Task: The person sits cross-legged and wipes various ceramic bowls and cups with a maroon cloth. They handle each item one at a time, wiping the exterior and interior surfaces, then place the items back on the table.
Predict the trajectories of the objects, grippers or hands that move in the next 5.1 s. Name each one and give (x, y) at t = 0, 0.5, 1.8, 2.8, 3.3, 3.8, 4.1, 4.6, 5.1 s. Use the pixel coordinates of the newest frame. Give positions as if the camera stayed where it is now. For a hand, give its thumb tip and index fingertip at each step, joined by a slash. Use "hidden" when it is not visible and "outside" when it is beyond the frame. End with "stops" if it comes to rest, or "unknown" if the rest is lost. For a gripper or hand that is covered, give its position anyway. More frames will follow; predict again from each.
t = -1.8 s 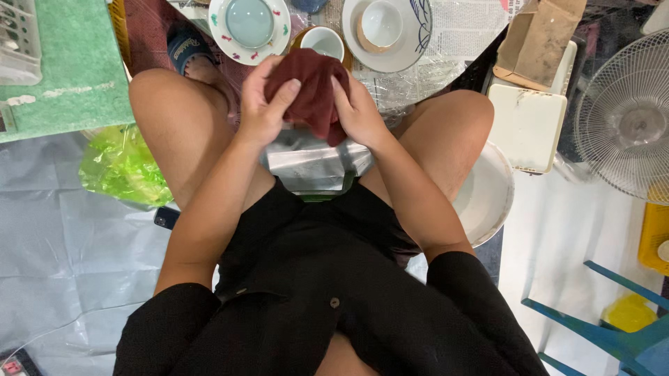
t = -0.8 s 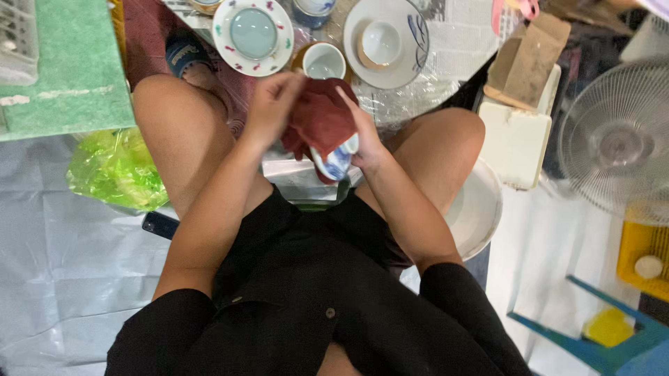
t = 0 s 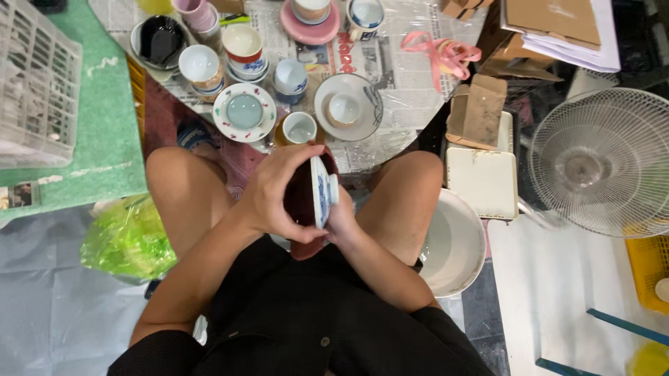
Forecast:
maroon cloth: (303, 204) (338, 231) (382, 176) (411, 287) (405, 340) (537, 312) (458, 213) (327, 162) (316, 185)
small blue-and-white patterned bowl: (322, 192) (368, 71) hidden hidden hidden hidden hidden hidden hidden
tan cup with white interior: (343, 110) (343, 110) (343, 110) (442, 142) (455, 193) (467, 240) (401, 214) (312, 188) (308, 194)
left hand: (323, 224)/(316, 143) (360, 105)/(377, 36) (404, 58)/(411, 37) (443, 165)/(475, 122) (486, 232)/(494, 227) (463, 260)/(495, 222) (399, 219)/(413, 186) (329, 197)/(313, 161) (290, 164)/(310, 168)
right hand: (325, 174)/(307, 167) (354, 183)/(335, 188) (377, 165)/(360, 165) (410, 260)/(398, 266) (393, 317)/(389, 321) (462, 281)/(455, 278) (433, 234)/(432, 210) (333, 187)/(328, 163) (340, 209)/(315, 185)

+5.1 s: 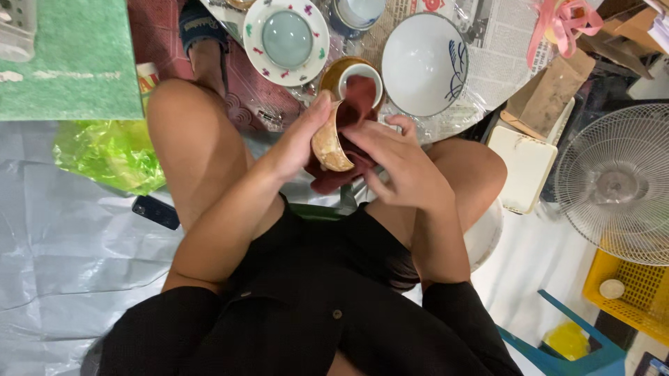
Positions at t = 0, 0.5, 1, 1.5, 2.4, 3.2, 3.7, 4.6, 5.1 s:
maroon cloth: (350, 136) (346, 180) (431, 124) (383, 88) (445, 135) (444, 152) (394, 152) (386, 136) (368, 134)
tan cup with white interior: (331, 138) (348, 131) (332, 118) (353, 134) (336, 125) (334, 131) (372, 155) (370, 152) (376, 154)
left hand: (325, 100)/(346, 109) (371, 158)/(354, 100) (315, 118)/(334, 80) (371, 138)/(365, 105) (338, 178)/(332, 73) (299, 139)/(348, 86) (379, 165)/(395, 125) (382, 168)/(373, 108) (381, 145)/(380, 105)
right hand: (370, 172)/(352, 137) (367, 172)/(356, 138) (400, 131)/(408, 94) (367, 145)/(365, 126) (371, 130)/(379, 92) (413, 146)/(420, 102) (359, 178)/(386, 129) (390, 150)/(389, 113) (374, 165)/(375, 138)

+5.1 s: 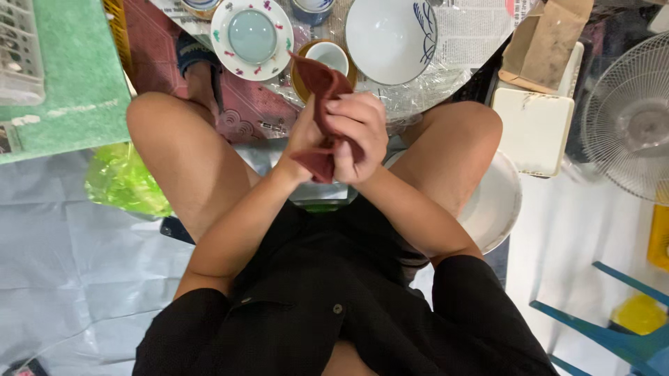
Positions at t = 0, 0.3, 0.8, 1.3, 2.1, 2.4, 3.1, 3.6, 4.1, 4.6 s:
maroon cloth: (322, 113) (342, 106) (341, 122) (352, 113) (350, 115) (403, 85) (267, 137) (319, 141) (283, 121) (304, 137)
tan cup with white interior: (331, 130) (334, 131) (318, 132) (329, 129) (305, 94) (261, 93) (280, 87) (316, 98) (303, 90) (313, 103)
left hand: (342, 123)/(339, 86) (356, 162)/(330, 94) (349, 147)/(326, 91) (356, 154)/(331, 88) (313, 134)/(286, 59) (228, 122)/(276, 58) (313, 122)/(309, 84) (336, 147)/(325, 104) (288, 101)/(310, 67) (322, 149)/(312, 70)
right hand: (335, 142)/(330, 116) (365, 134)/(349, 93) (345, 126)/(318, 81) (356, 83)/(325, 92) (381, 70)/(353, 64) (484, 64)/(436, 31) (293, 163)/(293, 118) (347, 132)/(327, 108) (315, 144)/(309, 121) (330, 135)/(313, 112)

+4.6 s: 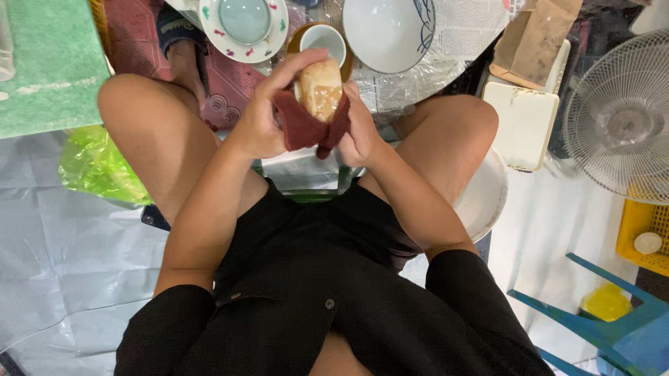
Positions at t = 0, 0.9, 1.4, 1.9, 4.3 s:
maroon cloth: (308, 125) (324, 122) (329, 116) (370, 79) outside
tan cup with white interior: (319, 90) (307, 90) (315, 87) (314, 101) outside
left hand: (327, 137)/(321, 54) (320, 124)/(319, 55) (318, 99)/(325, 58) (325, 135)/(292, 61) outside
right hand: (334, 124)/(317, 99) (334, 119)/(328, 99) (347, 113)/(336, 91) (354, 99)/(369, 66) outside

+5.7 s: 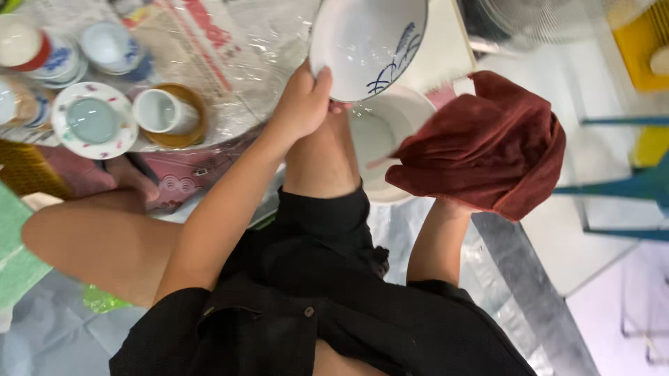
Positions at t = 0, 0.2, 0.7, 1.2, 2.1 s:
maroon cloth: (486, 146) (532, 192) (471, 167) (236, 172) (139, 129)
large white bowl with blue leaf motif: (368, 44) (438, 70) (417, 86) (183, 112) (107, 138)
left hand: (326, 67)/(341, 75) (393, 92)/(392, 63) (370, 113)/(382, 109) (163, 144)/(193, 134) (96, 160)/(90, 128)
right hand: (511, 120)/(522, 103) (570, 170)/(584, 154) (468, 143)/(477, 124) (242, 146)/(239, 134) (152, 177)/(138, 160)

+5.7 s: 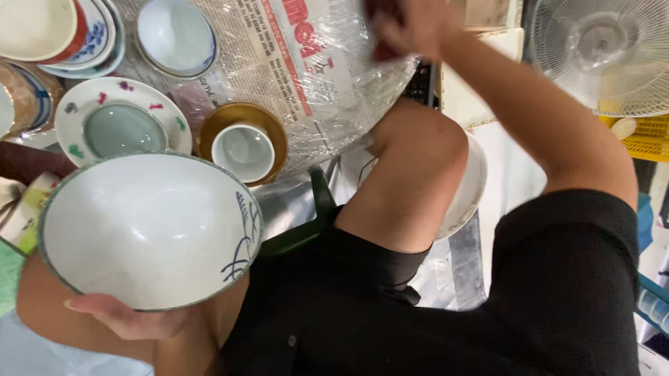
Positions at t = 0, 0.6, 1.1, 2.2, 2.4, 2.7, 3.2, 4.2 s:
maroon cloth: (385, 29) (362, 80) (333, 23) (128, 288) (124, 203) (128, 299) (302, 206) (150, 255)
large white bowl with blue leaf motif: (151, 230) (176, 218) (175, 216) (128, 220) (150, 196) (111, 205) (115, 225) (177, 326)
left hand: (110, 316)/(43, 298) (103, 299)/(118, 222) (92, 288)/(111, 216) (66, 295)/(121, 218) (87, 255)/(116, 188) (41, 285)/(71, 210) (30, 283)/(83, 213) (151, 263)/(128, 237)
right hand: (373, 49)/(383, 23) (386, 103)/(369, 82) (331, 22)/(333, 3) (169, 306)/(108, 295) (181, 229)/(112, 211) (165, 310)/(113, 300) (282, 236)/(298, 192) (126, 247)/(89, 226)

